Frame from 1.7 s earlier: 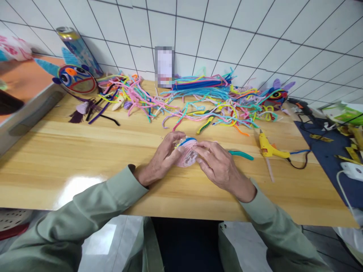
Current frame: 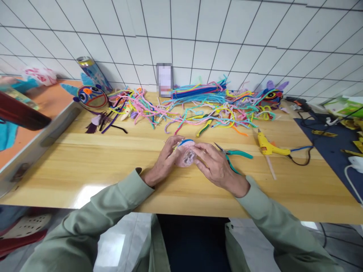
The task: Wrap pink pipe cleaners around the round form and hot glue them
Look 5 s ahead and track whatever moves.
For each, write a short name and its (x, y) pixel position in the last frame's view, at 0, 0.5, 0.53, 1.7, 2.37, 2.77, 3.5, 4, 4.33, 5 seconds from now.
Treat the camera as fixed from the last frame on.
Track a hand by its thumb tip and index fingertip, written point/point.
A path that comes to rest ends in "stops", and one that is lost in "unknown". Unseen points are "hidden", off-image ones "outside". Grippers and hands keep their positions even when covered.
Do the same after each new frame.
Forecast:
left hand: (182, 147)/(184, 140) (192, 146)/(188, 135) (192, 146)/(188, 136) (190, 149)/(188, 139) stops
right hand: (196, 159)/(187, 147) (200, 154)/(191, 144) (201, 153)/(192, 144) (200, 156)/(191, 147) stops

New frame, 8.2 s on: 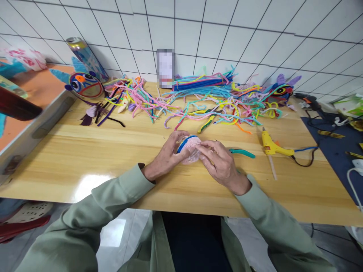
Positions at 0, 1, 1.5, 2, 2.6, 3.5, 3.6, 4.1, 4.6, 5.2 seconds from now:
round form wrapped in pink and blue pipe cleaners: (189, 149) (190, 152) (186, 143) stops
yellow hot glue gun: (269, 146) (269, 145) (265, 142) (226, 152) (215, 157) stops
left hand: (192, 149)/(189, 136) (189, 154)/(188, 137) (183, 142)/(181, 127) (182, 138)/(181, 128) (186, 143)/(183, 130) stops
right hand: (201, 155)/(193, 146) (284, 154)/(277, 144) (276, 147)/(272, 138) (221, 153)/(216, 146) (212, 158)/(207, 152) (213, 159)/(206, 151) (212, 159)/(206, 151) (212, 160)/(205, 152) (212, 159)/(206, 152) (212, 159)/(207, 155)

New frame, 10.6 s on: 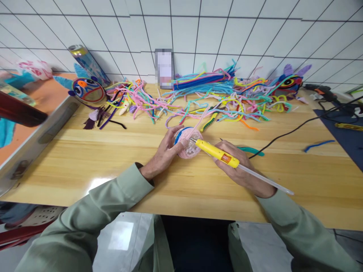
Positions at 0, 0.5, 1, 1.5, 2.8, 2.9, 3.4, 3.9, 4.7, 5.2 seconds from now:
yellow hot glue gun: (218, 153) (219, 153) (219, 152) (219, 152) (288, 137) (284, 137) stops
left hand: (187, 140)/(186, 127) (187, 141)/(185, 127) (187, 140)/(185, 128) (187, 140)/(185, 128) (191, 148)/(187, 131) (192, 149)/(188, 132) (194, 151)/(191, 133) (193, 150)/(191, 133) (192, 149)/(188, 133) (192, 148)/(187, 133)
right hand: (214, 156)/(216, 158) (214, 156)/(217, 158) (214, 155)/(219, 159) (215, 155)/(220, 160) (291, 146)/(287, 135) (290, 144)/(288, 134) (206, 155)/(190, 145) (205, 156)/(195, 143) (201, 158)/(191, 143) (202, 158)/(192, 144)

